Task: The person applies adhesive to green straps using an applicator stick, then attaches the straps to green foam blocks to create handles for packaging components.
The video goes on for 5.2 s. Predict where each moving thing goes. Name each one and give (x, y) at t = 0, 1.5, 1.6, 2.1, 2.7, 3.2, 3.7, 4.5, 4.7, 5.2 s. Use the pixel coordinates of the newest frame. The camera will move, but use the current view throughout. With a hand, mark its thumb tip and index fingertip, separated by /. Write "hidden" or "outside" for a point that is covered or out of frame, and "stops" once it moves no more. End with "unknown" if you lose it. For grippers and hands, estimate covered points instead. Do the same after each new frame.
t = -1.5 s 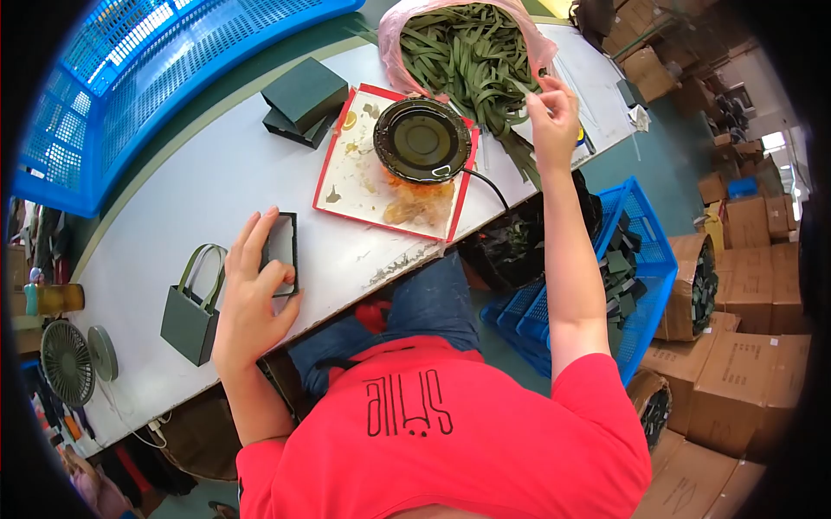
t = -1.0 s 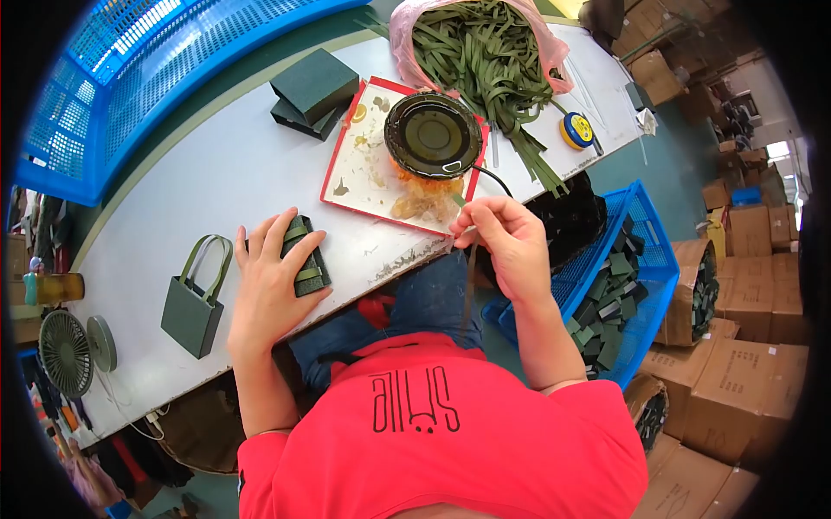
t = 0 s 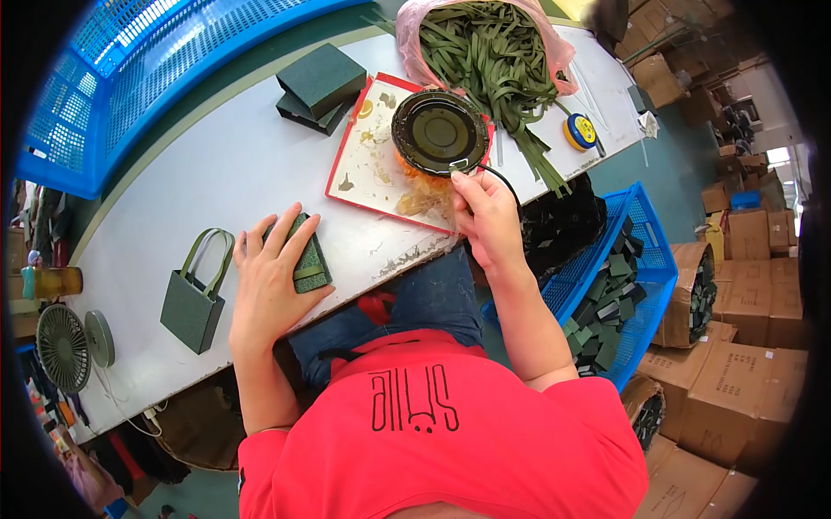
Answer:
dark green box: (304, 254) (341, 290) (335, 287) (332, 277) (305, 273) (333, 271) (336, 272) (342, 293) (342, 294) (350, 301)
green strap: (457, 214) (376, 305) (371, 310) (393, 279) (408, 253) (427, 261) (429, 252) (417, 322) (416, 323) (401, 312)
left hand: (316, 291)/(311, 220) (354, 318)/(356, 235) (349, 313)/(347, 228) (356, 312)/(335, 216) (325, 314)/(294, 222) (350, 313)/(333, 219) (348, 316)/(338, 221) (360, 339)/(353, 234) (361, 337)/(354, 234) (356, 327)/(372, 250)
right hand: (457, 174)/(462, 191) (361, 303)/(380, 318) (363, 297)/(374, 313) (383, 287)/(364, 289) (494, 205)/(478, 197) (471, 178)/(458, 188) (467, 172)/(463, 188) (384, 262)/(387, 274) (374, 265)/(383, 279) (373, 266)/(390, 283)

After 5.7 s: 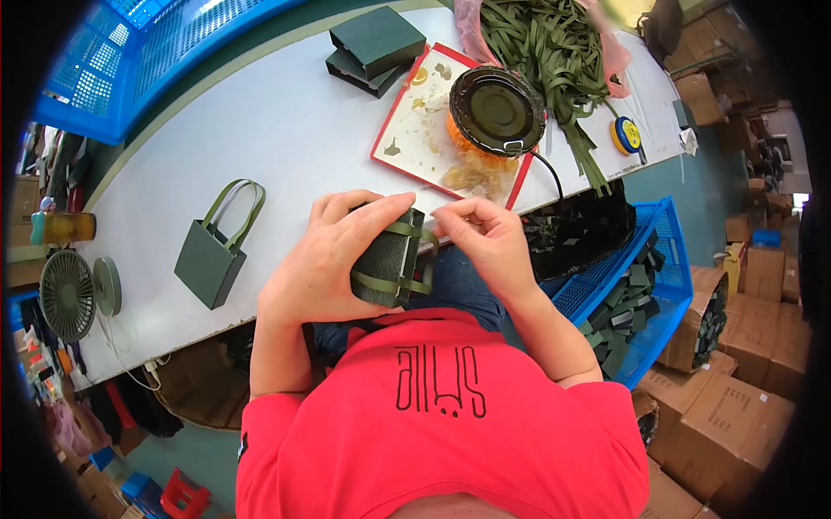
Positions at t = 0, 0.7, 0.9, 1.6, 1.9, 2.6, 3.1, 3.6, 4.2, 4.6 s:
dark green box: (388, 259) (206, 256) (189, 273) (182, 291) stops
dark green box: (377, 40) (377, 40) (377, 40) (381, 40) (318, 84) (317, 185) (320, 187) (444, 316) (459, 326) (443, 311)
green strap: (430, 266) (240, 188) (201, 198) stops
green strap: hidden hidden hidden hidden (583, 136) (581, 166) (612, 151) (578, 206) (469, 262) (485, 241)
left hand: (393, 302)/(411, 202) (221, 264)/(175, 217) (200, 267)/(158, 237) (375, 74)/(337, 19) (340, 102)/(288, 27) (331, 217)/(312, 148) (329, 218)/(308, 147) (400, 379)/(474, 248) (431, 378)/(484, 279) (431, 362)/(470, 253)
right hand: (445, 212)/(435, 216) (546, 175)/(544, 175) (590, 162)/(592, 160) (572, 118)/(576, 121) (586, 136)/(586, 134) (599, 133)/(600, 134) (629, 113)/(627, 115) (575, 245)/(581, 233) (487, 266)/(468, 251) (511, 229)/(497, 217)

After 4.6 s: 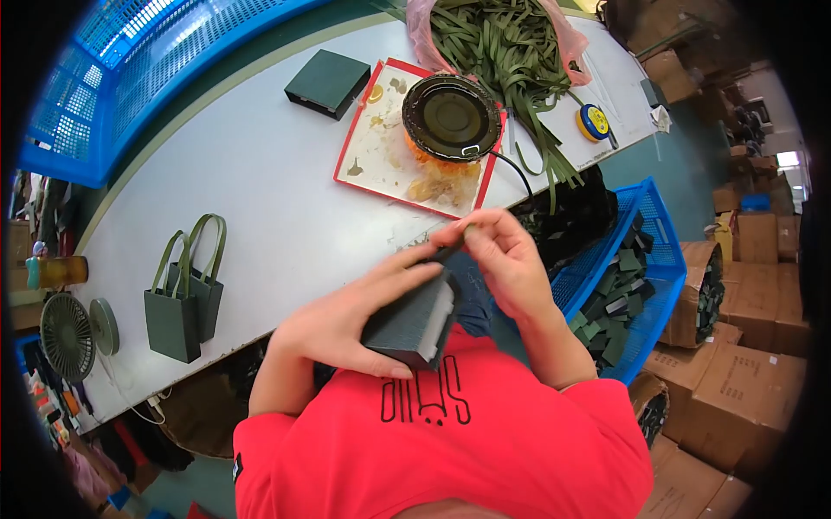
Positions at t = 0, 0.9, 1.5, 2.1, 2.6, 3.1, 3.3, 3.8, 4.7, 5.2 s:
dark green box: (413, 322) (311, 234) (321, 233) (349, 263) (356, 273) (335, 249) (345, 250) (321, 253) (327, 254) (331, 255)
green strap: (448, 249) (477, 206) (469, 196) (381, 289) (391, 298) (387, 267) (389, 271) (434, 243) (418, 232) (420, 238)
left hand: (407, 373)/(433, 262) (317, 269)/(299, 195) (341, 271)/(311, 194) (359, 306)/(351, 205) (361, 307)/(365, 220) (348, 291)/(333, 199) (359, 292)/(342, 198) (339, 298)/(313, 205) unknown
right hand: (472, 234)/(458, 224) (480, 155)/(480, 171) (469, 191)/(469, 201) (378, 291)/(395, 298) (381, 297)/(406, 308) (424, 254)/(416, 245) (387, 301)/(384, 327) (496, 209)/(473, 198) (475, 159)/(469, 174) (476, 160)/(474, 173)

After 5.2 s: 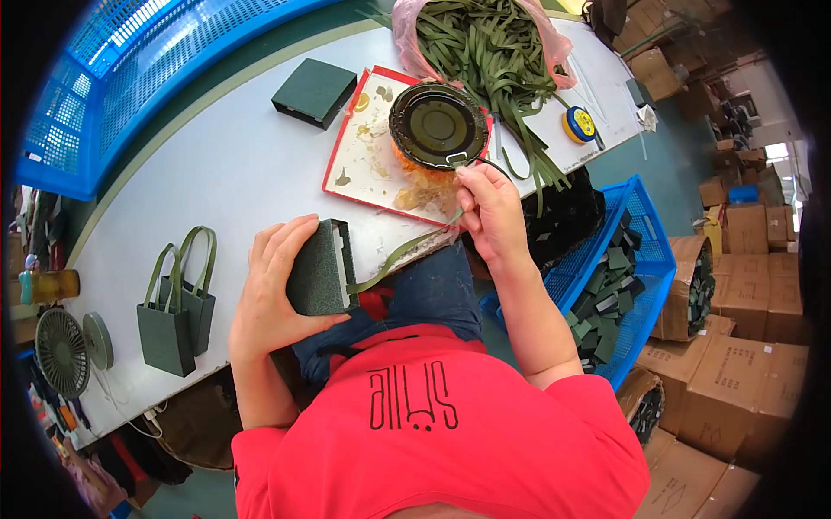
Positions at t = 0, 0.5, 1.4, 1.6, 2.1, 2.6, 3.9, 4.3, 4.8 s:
dark green box: (322, 267) (341, 288) (342, 292) (343, 291) (334, 281) (304, 256) (294, 245) stops
green strap: (409, 247) (395, 324) (405, 312) (394, 304) (393, 287) (387, 237) (294, 234) stops
left hand: (341, 313)/(316, 221) (353, 331)/(341, 229) (350, 326)/(346, 241) (347, 327)/(348, 239) (342, 318)/(336, 233) (317, 293)/(301, 215) (309, 284)/(307, 231) stops
right hand: (463, 168)/(461, 180) (390, 260)/(394, 268) (381, 253)/(377, 275) (379, 250)/(381, 279) (392, 267)/(391, 265) (451, 234)/(449, 232) (467, 176)/(461, 176) (468, 184)/(465, 190) (456, 167)/(459, 182)

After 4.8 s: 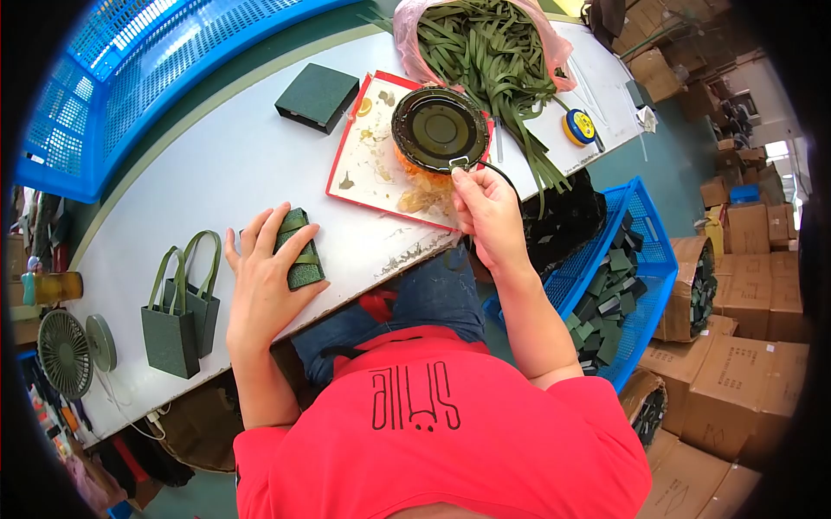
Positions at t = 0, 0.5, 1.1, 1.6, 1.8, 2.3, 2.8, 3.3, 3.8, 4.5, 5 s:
dark green box: (299, 249) (298, 250) (328, 275) (339, 285) (344, 286) (323, 267) (331, 269) (308, 268) (345, 267) (345, 269) (349, 279)
green strap: (299, 235) (300, 237) (325, 280) (338, 289) (345, 291) (323, 278) (323, 286) (295, 288) (335, 285) (335, 286) (340, 294)
green strap: (462, 214) (457, 250) (371, 296) (380, 302) (383, 301) (378, 280) (412, 266) (415, 247) (433, 261) (436, 261) (431, 302)
left hand: (314, 287)/(310, 232) (313, 286)/(308, 231) (350, 315)/(333, 220) (350, 315)/(350, 232) (353, 312)/(356, 235) (343, 304)/(326, 215) (359, 310)/(329, 215) (335, 308)/(298, 223) (367, 309)/(347, 220) (363, 310)/(347, 225) (370, 322)/(353, 227)
right hand: (458, 170)/(461, 185) (460, 172)/(466, 185) (363, 296)/(376, 300) (360, 300)/(377, 305) (362, 296)/(377, 308) (408, 263)/(405, 255) (438, 244)/(412, 231) (496, 199)/(481, 194) (476, 174)/(467, 182) (468, 165)/(470, 183) (419, 243)/(418, 256)

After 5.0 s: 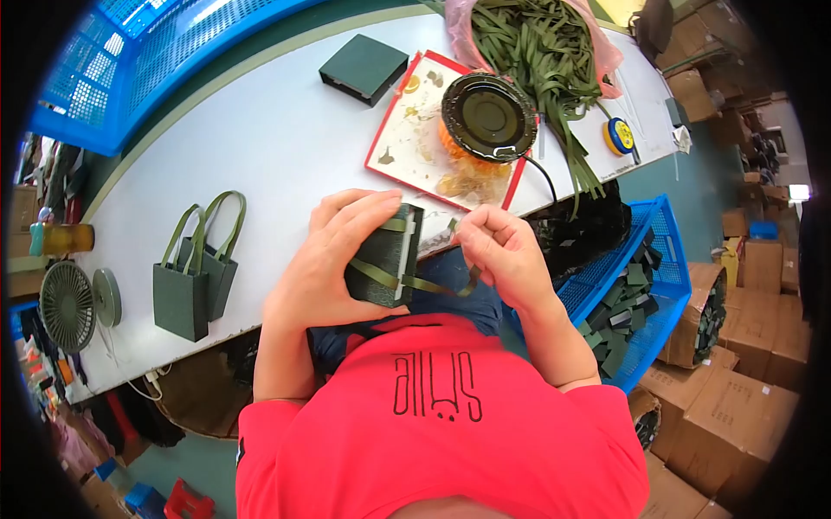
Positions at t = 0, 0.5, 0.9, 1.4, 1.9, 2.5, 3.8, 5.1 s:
dark green box: (386, 256) (389, 270) (390, 271) (377, 264) (382, 269) (234, 232) (162, 312) (162, 312)
dark green box: (364, 69) (364, 69) (364, 69) (364, 69) (364, 69) (364, 69) (364, 69) (342, 216)
green strap: (370, 270) (376, 280) (383, 283) (363, 273) (374, 279) (228, 199) (186, 218) (186, 218)
green strap: (461, 289) (453, 306) (445, 289) (445, 258) (426, 242) (290, 194) (197, 215) (197, 215)
green strap: hidden hidden hidden hidden hidden hidden (571, 163) (561, 236)
left hand: (398, 302)/(398, 202) (397, 312)/(409, 217) (393, 305)/(416, 223) (386, 302)/(394, 208) (389, 302)/(406, 218) (276, 256)/(248, 202) (333, 94)/(347, 60) (371, 272)/(316, 155)
right hand: (461, 227)/(457, 241) (423, 239)/(429, 250) (421, 239)/(422, 254) (464, 209)/(462, 206) (407, 275)/(428, 285) (465, 228)/(463, 225) (572, 174)/(580, 178) (560, 252)/(575, 239)

